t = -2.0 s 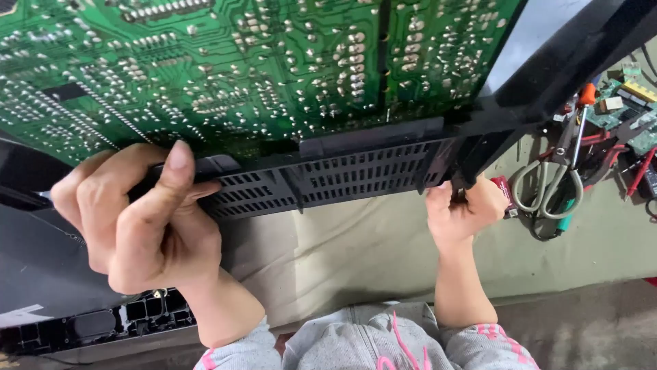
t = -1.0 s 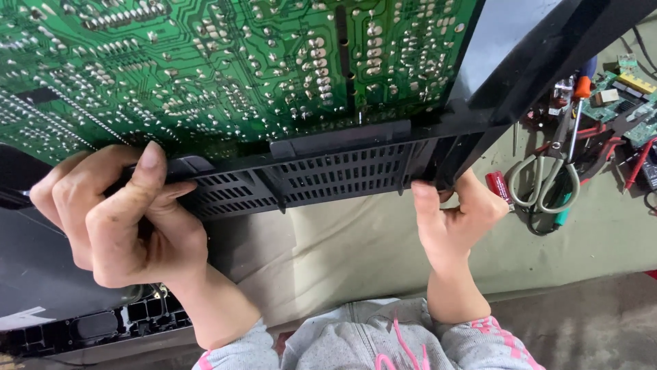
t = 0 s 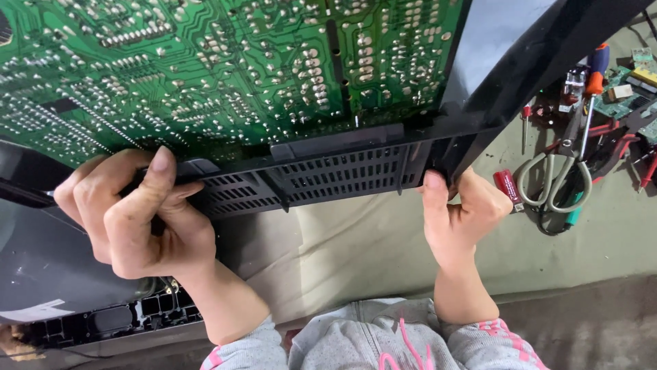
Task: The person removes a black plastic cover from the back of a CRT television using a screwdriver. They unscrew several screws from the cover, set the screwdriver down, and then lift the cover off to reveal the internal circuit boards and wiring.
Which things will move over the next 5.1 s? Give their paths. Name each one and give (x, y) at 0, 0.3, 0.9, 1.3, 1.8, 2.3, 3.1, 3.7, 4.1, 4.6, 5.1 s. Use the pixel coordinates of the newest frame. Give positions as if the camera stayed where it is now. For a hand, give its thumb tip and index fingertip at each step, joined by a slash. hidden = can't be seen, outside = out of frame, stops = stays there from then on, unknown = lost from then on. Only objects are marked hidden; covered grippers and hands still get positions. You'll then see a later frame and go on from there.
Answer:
black plastic TV back cover with green circuit board: (308, 139) (302, 137) (268, 122) (267, 116) (248, 125) (228, 108) (247, 95) (146, 127) (106, 131) (135, 129) (141, 140)
left hand: (165, 184)/(171, 158) (158, 179)/(171, 158) (156, 178)/(179, 160) (165, 171)/(174, 161) (131, 216)/(101, 181) (72, 211)/outside (191, 235)/(92, 163) (172, 196)/(55, 156) (137, 237)/(53, 168) (183, 208)/(83, 184) (194, 216)/(111, 205)
right hand: (435, 171)/(435, 201) (438, 172)/(425, 196) (439, 171)/(433, 205) (439, 165)/(426, 186) (446, 167)/(424, 193) (451, 134)/(441, 185) (444, 89)/(436, 122) (225, 220)/(216, 189) (145, 220)/(142, 136) (144, 236)/(144, 163) (157, 249)/(158, 185)

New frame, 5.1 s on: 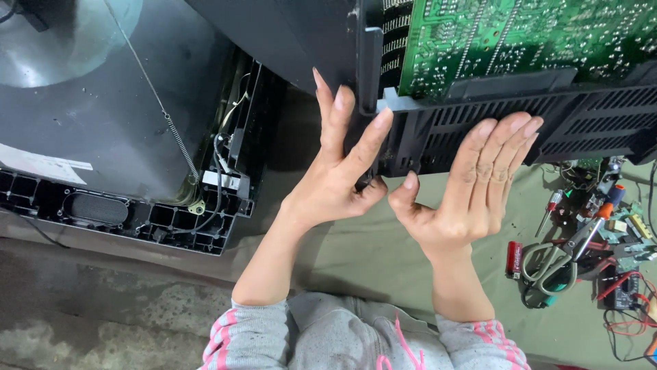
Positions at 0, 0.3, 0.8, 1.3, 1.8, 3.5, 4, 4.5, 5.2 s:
black plastic TV back cover with green circuit board: (483, 82) (482, 89) (455, 102) (431, 113) (469, 117) (538, 95) (525, 77) (569, 49) (523, 52)
left hand: (377, 160)/(386, 116) (372, 166)/(378, 129) (357, 174)/(361, 164) (328, 164)/(337, 164) (340, 159)/(355, 158) unknown
right hand: (415, 177)/(485, 127) (411, 182)/(479, 138) (387, 186)/(453, 154) (370, 176)/(421, 153) (438, 181)/(448, 147) (631, 56)/outside (609, 41)/outside (610, 50)/outside (600, 48)/(647, 37)

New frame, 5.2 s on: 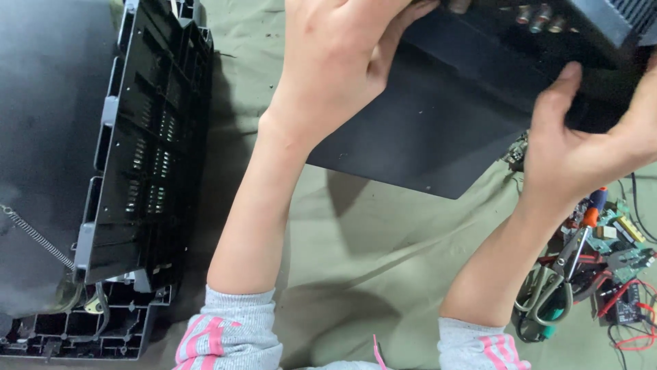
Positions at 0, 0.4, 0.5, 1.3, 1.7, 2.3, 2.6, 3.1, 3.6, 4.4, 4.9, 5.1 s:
black plastic TV back cover with green circuit board: (477, 77) (479, 74) (480, 74) (480, 67) (516, 33) (538, 71) (556, 142) (615, 227) (571, 263) outside outside outside
screwdriver with orange and blue handle: (589, 224) (589, 224) (589, 224) (589, 224) (589, 224) (589, 224) (589, 224) (589, 224) (589, 224) (589, 224) (634, 254) (648, 343)
right hand: (581, 65)/(652, 48) (580, 57)/(641, 39) (580, 54)/(648, 34) (612, 66)/outside outside outside outside outside outside (598, 316)/(616, 312) outside/(656, 302) outside

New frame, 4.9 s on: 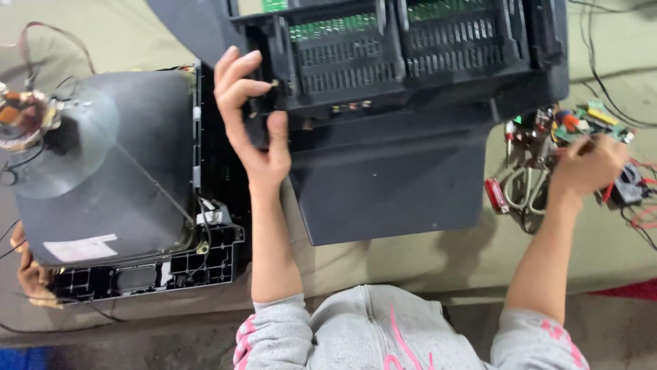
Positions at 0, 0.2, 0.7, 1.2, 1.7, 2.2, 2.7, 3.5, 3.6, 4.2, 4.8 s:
black plastic TV back cover with green circuit board: (390, 108) (388, 105) (384, 134) (386, 149) (382, 153) stops
screwdriver with orange and blue handle: (573, 125) (552, 162) (489, 203) (421, 246) (371, 237) (362, 241) (363, 241) (364, 248) stops
left hand: (274, 117)/(268, 92) (271, 130)/(264, 103) (272, 169)/(264, 142) (273, 184)/(257, 149) (326, 230)/(326, 218) (349, 228)/(364, 210) (349, 224)/(367, 210) (352, 228)/(370, 222) (354, 229)/(370, 222) (356, 230)/(369, 223) (361, 229)/(368, 223)
right hand: (591, 141)/(588, 148) (606, 152)/(597, 164) (477, 216)/(473, 208) (409, 263)/(409, 245) (367, 255)/(351, 244) (359, 259)/(346, 259) (357, 258)/(345, 250) (367, 272)/(347, 273) (369, 271)/(346, 277) (360, 290)/(354, 269) (366, 292)/(358, 280)

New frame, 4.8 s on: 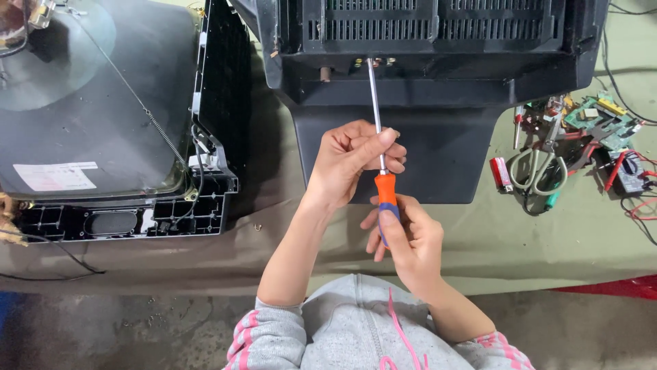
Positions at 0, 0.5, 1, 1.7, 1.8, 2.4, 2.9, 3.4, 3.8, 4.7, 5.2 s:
screwdriver with orange and blue handle: (384, 177) (382, 178) (381, 180) (375, 180) (378, 181) (377, 181) stops
left hand: (388, 138)/(395, 137) (376, 146)/(403, 118) (377, 145)/(393, 122) (377, 143)/(388, 122) (379, 143)/(389, 122) (380, 141)/(386, 127) (381, 141)/(379, 132) (370, 149)/(391, 129) (372, 153)/(385, 140) stops
right hand: (385, 213)/(374, 206) (402, 209)/(369, 215) (386, 229)/(384, 197) (390, 225)/(362, 216) (397, 222)/(364, 214) (374, 242)/(362, 215) (368, 247)/(359, 203) (382, 224)/(353, 211) (391, 252)/(360, 208) (393, 246)/(350, 212) (392, 256)/(365, 215)

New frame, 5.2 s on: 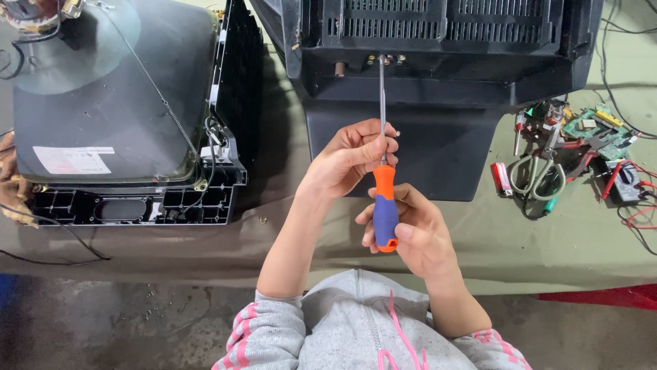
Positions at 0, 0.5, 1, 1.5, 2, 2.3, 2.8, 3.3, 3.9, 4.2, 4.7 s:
screwdriver with orange and blue handle: (384, 169) (384, 169) (387, 168) (388, 169) (393, 167) (392, 167) (390, 168) (382, 168) (374, 162) (380, 158) (374, 156)
left hand: (384, 140)/(395, 134) (387, 137)/(388, 138) (385, 150)/(407, 129) (389, 145)/(393, 145) (388, 147)/(406, 129) (390, 148)/(400, 133) (390, 148)/(400, 132) (381, 148)/(391, 134) (377, 140)/(390, 125) (380, 140)/(389, 126) (380, 143)/(379, 128)
right hand: (400, 232)/(375, 197) (375, 229)/(376, 191) (406, 216)/(373, 198) (392, 227)/(377, 193) (409, 210)/(376, 195) (391, 230)/(376, 182) (411, 210)/(377, 190) (388, 227)/(376, 190) (386, 208)/(360, 192) (376, 210)/(371, 181) (369, 209)/(357, 180)

